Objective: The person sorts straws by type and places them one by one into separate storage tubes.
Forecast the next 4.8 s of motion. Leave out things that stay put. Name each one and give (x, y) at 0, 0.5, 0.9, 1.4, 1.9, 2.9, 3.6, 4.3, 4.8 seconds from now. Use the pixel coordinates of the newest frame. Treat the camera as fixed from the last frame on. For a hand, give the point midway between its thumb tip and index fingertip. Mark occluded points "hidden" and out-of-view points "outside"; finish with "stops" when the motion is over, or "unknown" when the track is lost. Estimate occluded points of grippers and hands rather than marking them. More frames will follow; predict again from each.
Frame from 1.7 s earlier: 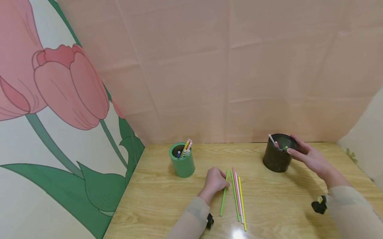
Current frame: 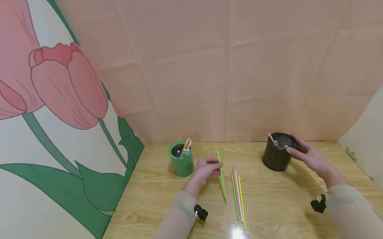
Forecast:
green straw: (222, 176) (224, 171) (227, 166) (233, 155) (243, 144) (262, 135) (269, 139) (273, 139) (273, 139)
left hand: (229, 163) (229, 159) (232, 156) (237, 147) (245, 138) (266, 128) (273, 134) (266, 136) (249, 139)

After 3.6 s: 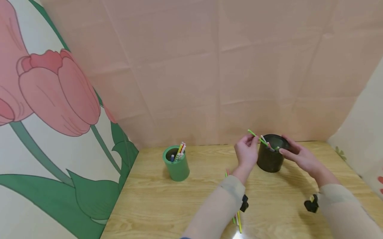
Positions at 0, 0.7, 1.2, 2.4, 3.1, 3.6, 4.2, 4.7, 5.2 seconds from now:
green straw: (233, 220) (233, 220) (233, 220) (233, 220) (231, 200) (226, 202) (224, 200) (219, 197) (214, 193)
left hand: (266, 136) (259, 137) (243, 141) (234, 175) (235, 181) (233, 182) (232, 182) (231, 181) (229, 178)

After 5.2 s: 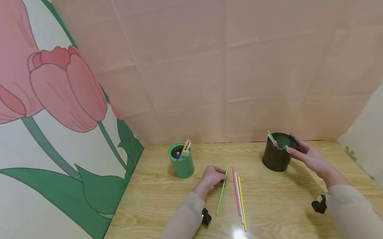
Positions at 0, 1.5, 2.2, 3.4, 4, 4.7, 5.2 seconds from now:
green straw: (223, 191) (231, 165) (245, 147) (262, 133) (268, 133) (273, 139) hidden
left hand: (234, 176) (236, 152) (250, 137) (266, 124) (274, 126) (274, 131) (264, 130)

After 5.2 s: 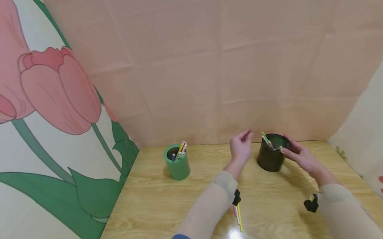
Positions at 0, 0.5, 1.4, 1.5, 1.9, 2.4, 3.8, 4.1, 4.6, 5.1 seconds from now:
pink straw: (234, 210) (234, 210) (234, 210) (234, 210) (234, 210) (236, 194) (227, 193) (225, 192) (224, 191) (219, 189)
left hand: (259, 131) (251, 142) (236, 168) (235, 170) (236, 175) (239, 178) (235, 180) (233, 180) (233, 179) (232, 175)

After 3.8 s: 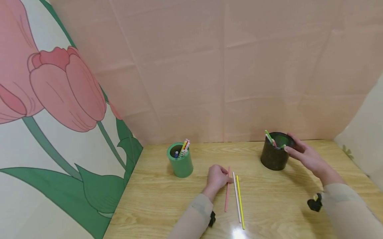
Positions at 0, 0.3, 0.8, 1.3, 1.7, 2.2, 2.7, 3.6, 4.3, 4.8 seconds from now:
pink straw: (227, 189) (225, 188) (224, 188) (220, 186) (222, 181) (224, 175) (229, 162) (240, 142) (246, 132) (256, 129)
left hand: (237, 178) (236, 179) (236, 177) (235, 174) (233, 169) (233, 160) (235, 148) (242, 133) (248, 125) (257, 120)

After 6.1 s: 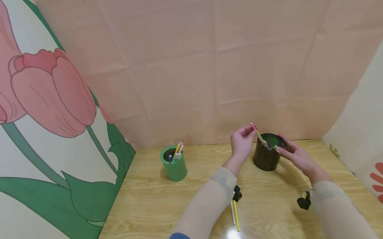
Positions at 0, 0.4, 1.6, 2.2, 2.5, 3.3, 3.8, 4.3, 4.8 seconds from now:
white straw: (233, 212) (233, 212) (233, 212) (233, 212) (233, 212) (237, 205) (231, 202) (229, 200) (228, 201)
left hand: (265, 128) (263, 127) (236, 160) (234, 179) (235, 180) (235, 183) stops

